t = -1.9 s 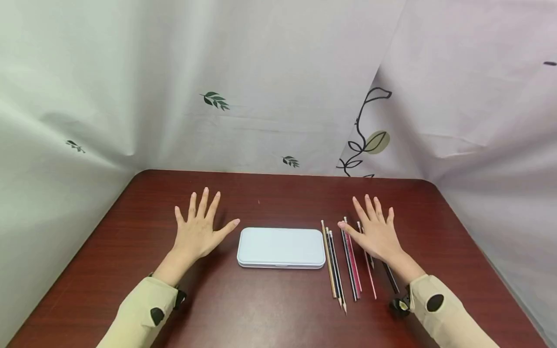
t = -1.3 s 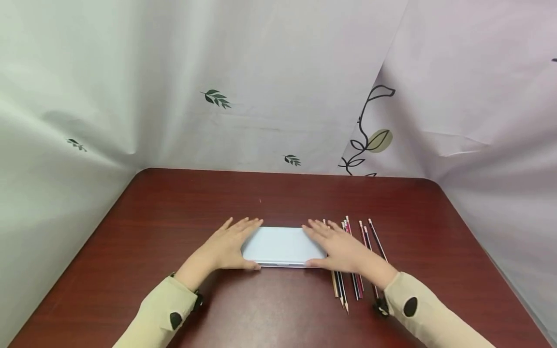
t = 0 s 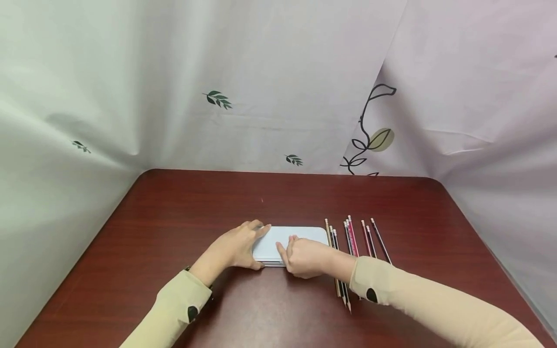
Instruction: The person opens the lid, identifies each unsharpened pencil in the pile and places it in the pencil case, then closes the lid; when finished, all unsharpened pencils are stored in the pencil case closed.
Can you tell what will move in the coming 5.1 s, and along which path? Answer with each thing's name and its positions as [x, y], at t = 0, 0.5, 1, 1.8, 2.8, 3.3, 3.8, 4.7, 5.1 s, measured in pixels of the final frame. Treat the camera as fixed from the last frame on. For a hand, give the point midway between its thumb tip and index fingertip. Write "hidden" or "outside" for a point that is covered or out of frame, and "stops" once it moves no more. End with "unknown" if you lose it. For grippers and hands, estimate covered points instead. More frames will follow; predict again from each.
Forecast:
pale blue pencil case: [285, 244] [284, 243] [286, 235] stops
tan wooden pencil: [331, 246] [331, 246] [331, 246] [331, 246] [327, 252] [324, 246] [323, 240] [323, 201] [301, 207]
left hand: [262, 248] [250, 239] [248, 238] [251, 248] stops
right hand: [280, 255] [302, 236] [308, 204] [330, 223] [329, 243] [328, 239] [327, 235] [326, 202] [304, 221]

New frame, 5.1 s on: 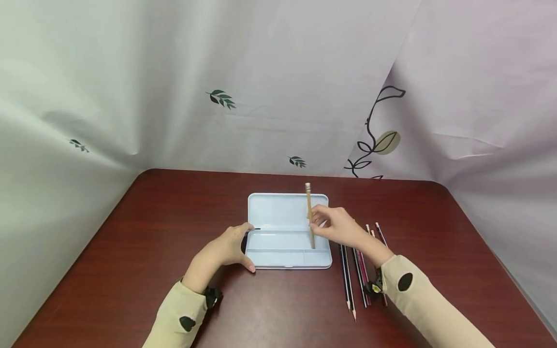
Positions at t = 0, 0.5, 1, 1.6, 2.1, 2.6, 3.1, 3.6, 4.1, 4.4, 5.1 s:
tan wooden pencil: [311, 216] [289, 245] hidden hidden hidden hidden hidden hidden hidden hidden hidden
black and silver striped pencil: [359, 267] [359, 267] [359, 267] [359, 267] [359, 267] [358, 267] [353, 264] [351, 253] [333, 214] [314, 216] [292, 239]
right hand: [308, 225] [297, 248] [303, 248] [345, 247] [355, 256] [350, 251] [347, 253] [346, 240] [331, 207] [311, 215] [302, 247]

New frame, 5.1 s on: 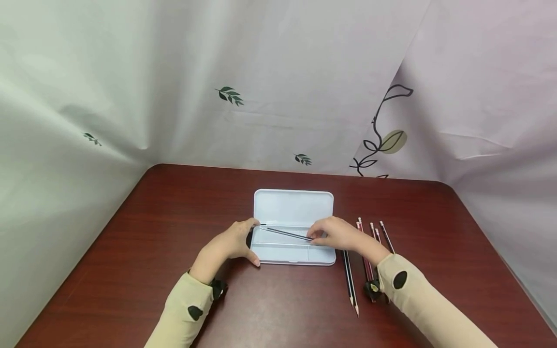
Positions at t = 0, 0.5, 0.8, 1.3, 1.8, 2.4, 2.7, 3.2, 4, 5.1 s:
red striped pencil: [366, 266] [366, 266] [366, 266] [366, 266] [366, 266] [354, 261] [353, 260] [354, 260] [324, 206] [292, 239]
right hand: [306, 244] [305, 244] [310, 235] [345, 240] [363, 251] [353, 249] [350, 251] [349, 251] [323, 207] [298, 242]

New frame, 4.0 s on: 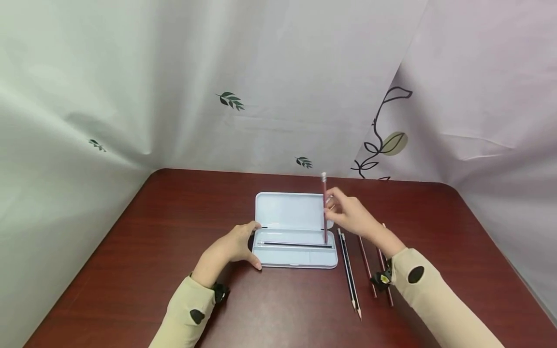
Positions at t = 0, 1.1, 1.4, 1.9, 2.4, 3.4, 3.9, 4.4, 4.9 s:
red striped pencil: [325, 208] [293, 242] stops
red striped pencil: [366, 259] [366, 259] [366, 259] [366, 259] [366, 259] [370, 231] [351, 202] [319, 218] [297, 233]
right hand: [323, 209] [299, 245] [303, 242] [335, 241] [366, 260] [367, 243] [344, 218] [318, 229] [306, 238]

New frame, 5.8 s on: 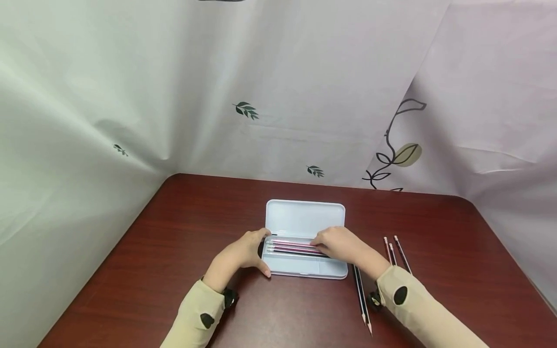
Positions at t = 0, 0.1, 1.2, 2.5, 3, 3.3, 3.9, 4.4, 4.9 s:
red striped pencil: [388, 249] [388, 249] [388, 249] [385, 280] [372, 257] [353, 233] [325, 223] [307, 239] [304, 243]
right hand: [313, 250] [312, 250] [378, 256] [378, 268] [363, 242] [345, 224] [318, 222] [313, 246] [314, 248]

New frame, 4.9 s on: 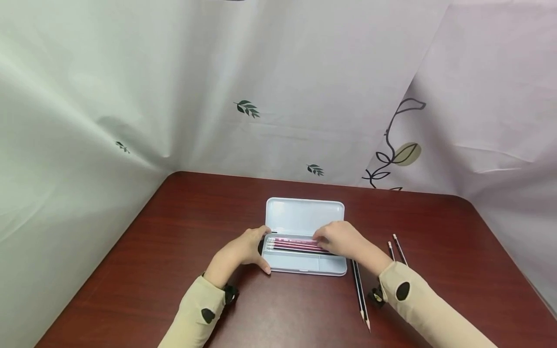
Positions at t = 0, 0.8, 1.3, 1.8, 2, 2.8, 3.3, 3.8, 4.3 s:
black and silver striped pencil: [400, 249] [400, 249] [400, 249] [412, 275] [415, 276] [380, 230] [343, 214] [317, 222] [305, 241]
right hand: [313, 245] [361, 250] [402, 266] [413, 284] [416, 284] [378, 239] [340, 226] [318, 233] [310, 247]

